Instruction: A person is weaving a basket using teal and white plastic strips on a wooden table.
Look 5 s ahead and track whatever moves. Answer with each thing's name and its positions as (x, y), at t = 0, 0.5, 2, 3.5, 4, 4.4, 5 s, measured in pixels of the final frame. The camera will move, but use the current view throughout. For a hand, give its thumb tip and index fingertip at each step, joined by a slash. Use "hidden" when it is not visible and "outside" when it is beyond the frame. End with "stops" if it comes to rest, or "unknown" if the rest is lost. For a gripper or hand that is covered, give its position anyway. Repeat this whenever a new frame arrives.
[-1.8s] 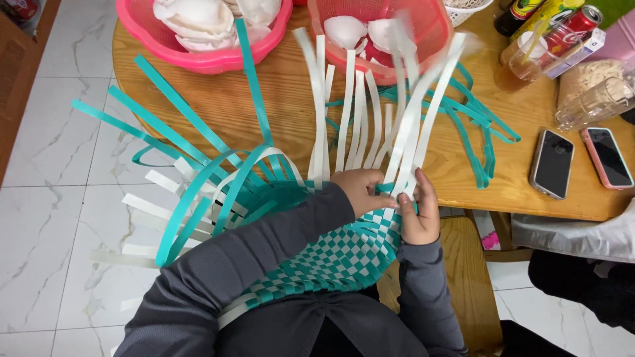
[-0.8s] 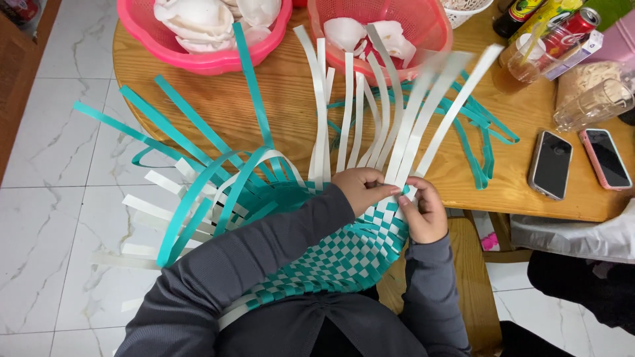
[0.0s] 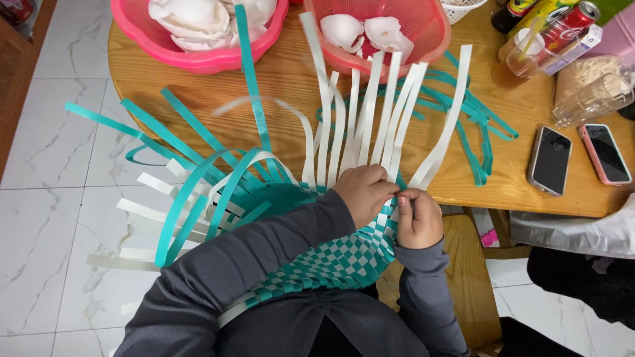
left hand: (395, 191)/(393, 192) (401, 203)/(399, 205) (396, 204)/(381, 196) (393, 200)/(387, 195) (391, 203)/(383, 199) (390, 201)/(382, 197) (388, 196)/(382, 193)
right hand: (404, 196)/(400, 197) (431, 204)/(432, 186) (404, 212)/(436, 188) (408, 208)/(404, 203) (427, 205)/(424, 196) (397, 218)/(404, 198) (407, 211)/(405, 194)

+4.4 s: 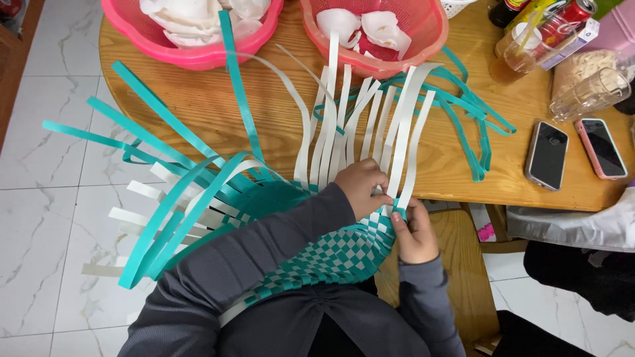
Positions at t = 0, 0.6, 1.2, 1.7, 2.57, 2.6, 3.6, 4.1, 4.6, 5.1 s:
teal and white woven basket: (300, 229) (299, 229) (299, 229) (299, 229) (300, 228) (300, 228) (301, 209) (306, 225) (314, 225) (308, 226)
left hand: (389, 198)/(381, 194) (386, 192)/(380, 189) (385, 192)/(379, 190) (385, 192)/(378, 191) (387, 195)/(381, 191) (387, 195)/(381, 191) (368, 306)/(405, 306) (297, 294)/(348, 291) (194, 186)/(225, 192) (225, 292)/(296, 297)
right hand: (396, 214)/(402, 194) (405, 207)/(404, 190) (407, 208)/(406, 191) (409, 207)/(409, 209) (411, 202)/(407, 196) (410, 203)/(409, 199) (406, 197)/(413, 207) (416, 190)/(424, 202) (429, 190)/(436, 203) (429, 190)/(432, 199)

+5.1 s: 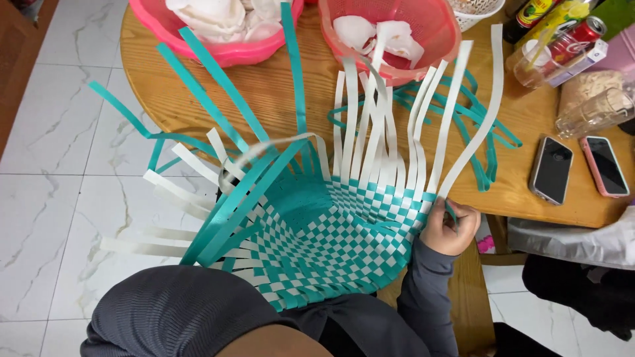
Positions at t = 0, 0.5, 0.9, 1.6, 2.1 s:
teal and white woven basket: (319, 230) (318, 230) (324, 231) (345, 213) (334, 224)
left hand: (284, 296)/(346, 303) (267, 341)/(345, 339) (305, 185)/(307, 177) (329, 131)/(318, 122) (313, 178)/(320, 176)
right hand: (444, 199)/(447, 208) (444, 202)/(447, 211) (444, 200)/(450, 210) (455, 196)/(462, 204) (463, 193)/(480, 191)

